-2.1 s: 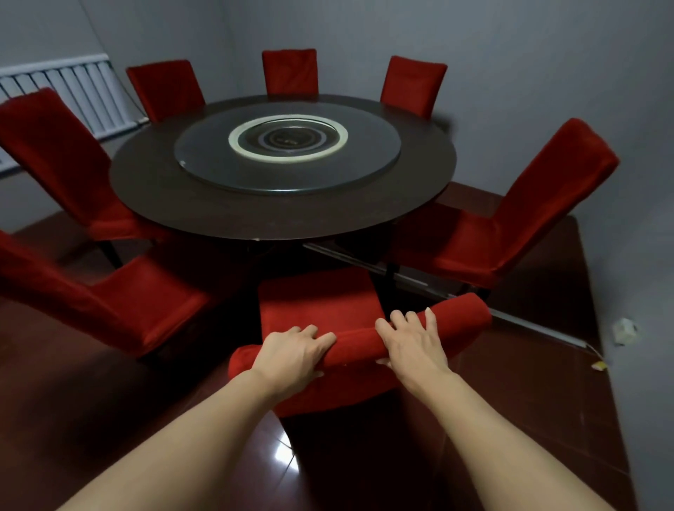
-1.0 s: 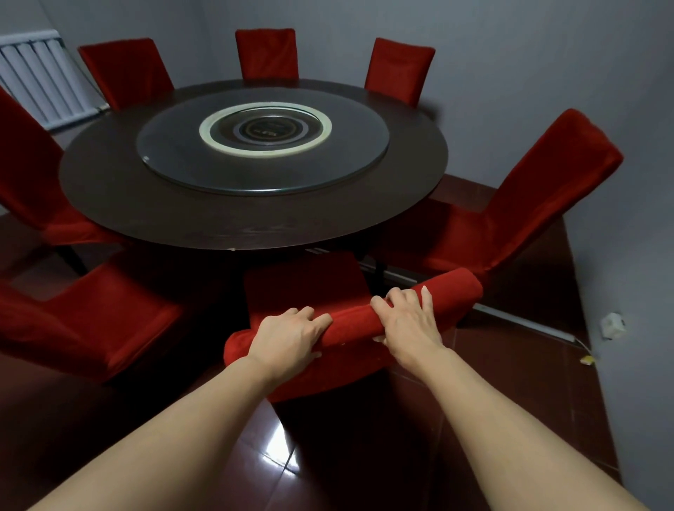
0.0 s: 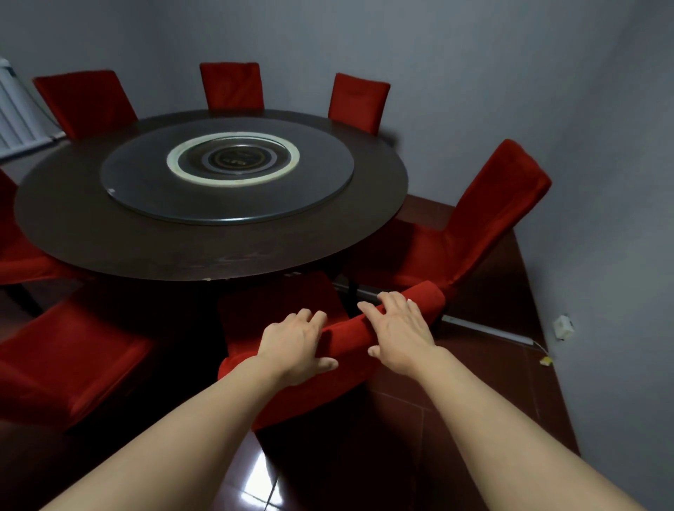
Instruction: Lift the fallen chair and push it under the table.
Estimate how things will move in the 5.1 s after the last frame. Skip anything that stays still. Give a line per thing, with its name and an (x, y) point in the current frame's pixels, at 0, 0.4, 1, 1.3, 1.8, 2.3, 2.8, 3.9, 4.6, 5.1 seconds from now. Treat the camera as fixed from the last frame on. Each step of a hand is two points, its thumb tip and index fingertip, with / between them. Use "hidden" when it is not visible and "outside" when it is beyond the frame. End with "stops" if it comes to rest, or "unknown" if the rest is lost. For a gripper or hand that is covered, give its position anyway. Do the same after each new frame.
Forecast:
red fabric-covered dining chair: (321, 353) (367, 317) stops
red fabric-covered dining chair: (469, 227) (469, 227) (469, 227) (469, 227) (469, 227) (469, 227) (469, 227) (459, 218) (448, 208) (454, 208)
left hand: (341, 356)/(326, 315) (377, 337)/(351, 296) (474, 300)/(436, 263) (521, 248)/(490, 219) (545, 204)/(522, 184) (560, 188)/(538, 175) (550, 175)/(530, 166) (528, 178)/(517, 171) (503, 168)/(491, 160) (506, 168)/(496, 162)
right hand: (366, 343)/(359, 294) (406, 331)/(393, 286) (505, 294)/(490, 240) (552, 249)/(543, 203) (571, 206)/(565, 172) (572, 180)/(561, 160) (549, 172)/(536, 152) (523, 179)/(514, 168) (496, 159)/(487, 152) (499, 162)/(491, 155)

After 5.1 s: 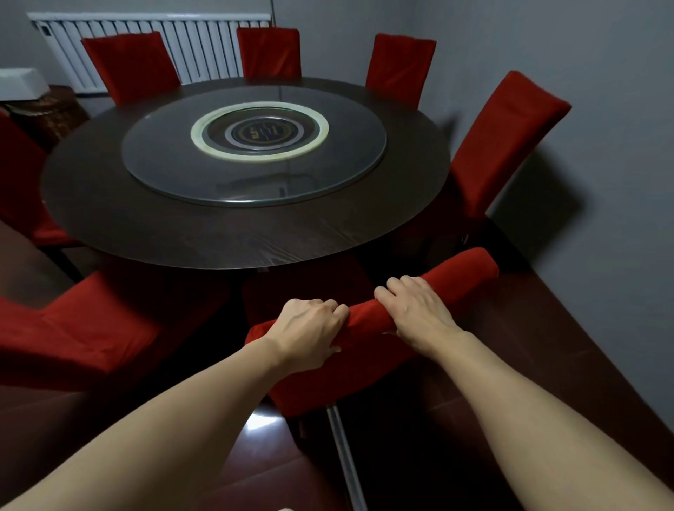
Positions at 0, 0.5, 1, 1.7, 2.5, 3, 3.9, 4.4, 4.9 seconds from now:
red fabric-covered dining chair: (358, 337) (359, 358) (359, 343) (349, 322) (345, 321) (360, 323) stops
left hand: (347, 340)/(340, 311) (351, 380)/(348, 343) (340, 373)/(339, 339) (343, 322)/(339, 293) (329, 310)/(327, 277) (340, 320)/(326, 272) (411, 230)/(397, 193) (500, 194)/(480, 167) (530, 180)/(507, 161)
right hand: (379, 323)/(376, 295) (391, 368)/(390, 339) (401, 325)/(382, 300) (381, 298)/(372, 269) (363, 302)/(359, 268) (365, 314)/(367, 257) (442, 242)/(450, 200) (531, 206)/(527, 169) (572, 183)/(562, 155)

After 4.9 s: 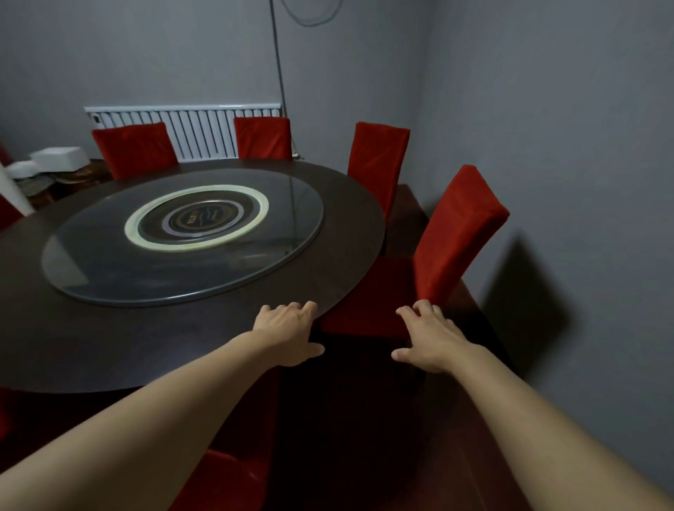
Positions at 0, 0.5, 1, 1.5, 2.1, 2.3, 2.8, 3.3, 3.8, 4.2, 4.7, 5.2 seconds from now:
red fabric-covered dining chair: (442, 253) (442, 253) (442, 253) (442, 253) (442, 253) (442, 253) (442, 253) (442, 253) (442, 253) (442, 253) (446, 238) (447, 247)
left hand: (326, 342)/(313, 309) (371, 275)/(358, 251) (418, 252)/(395, 230) (408, 309)/(375, 288) (323, 395)/(279, 367) (315, 395)/(274, 366) (465, 315)/(430, 289) (535, 254)/(507, 233) (515, 210)/(492, 201) (499, 208)/(478, 196) (496, 214)/(481, 201) (494, 225)/(478, 209)
right hand: (389, 351)/(395, 304) (416, 284)/(417, 249) (460, 254)/(451, 222) (457, 301)/(433, 268) (381, 368)/(356, 324) (375, 377)/(350, 328) (504, 301)/(485, 266) (550, 232)/(534, 212) (515, 206)/(503, 183) (490, 199)/(472, 183) (483, 201)/(468, 193) (483, 208)/(468, 202)

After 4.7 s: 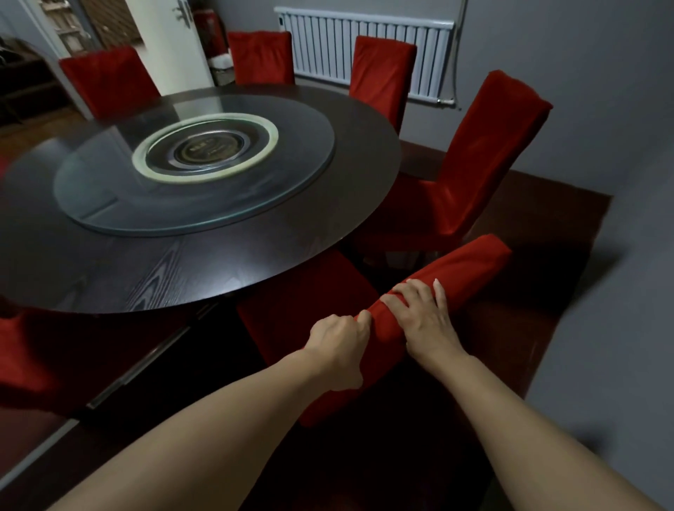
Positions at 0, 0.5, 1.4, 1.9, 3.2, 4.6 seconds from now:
red fabric-covered dining chair: (384, 327) (356, 339) (351, 333) (352, 333) (409, 297) (409, 297)
left hand: (358, 364)/(361, 318) (319, 382)/(326, 329) (323, 370)/(334, 310) (338, 378)/(329, 316) (449, 187)/(436, 164) (525, 91)/(507, 84)
right hand: (406, 319)/(382, 285) (375, 332)/(347, 302) (371, 327)/(348, 290) (365, 347)/(350, 296) (473, 191)/(475, 157) (535, 81)/(525, 66)

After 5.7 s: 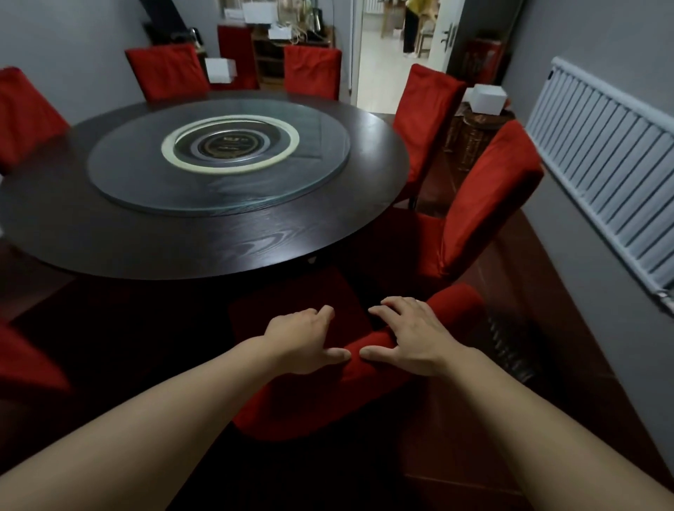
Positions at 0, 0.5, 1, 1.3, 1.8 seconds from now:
red fabric-covered dining chair: (353, 363) (346, 357) (333, 356) (340, 344) (341, 343)
left hand: (351, 350)/(332, 307) (347, 389)/(332, 351) (344, 373)/(333, 337) (350, 354)/(339, 324) (354, 356)/(338, 323)
right hand: (358, 347)/(367, 302) (382, 367)/(373, 324) (382, 357)/(373, 320) (386, 338)/(381, 305) (394, 333)/(384, 303)

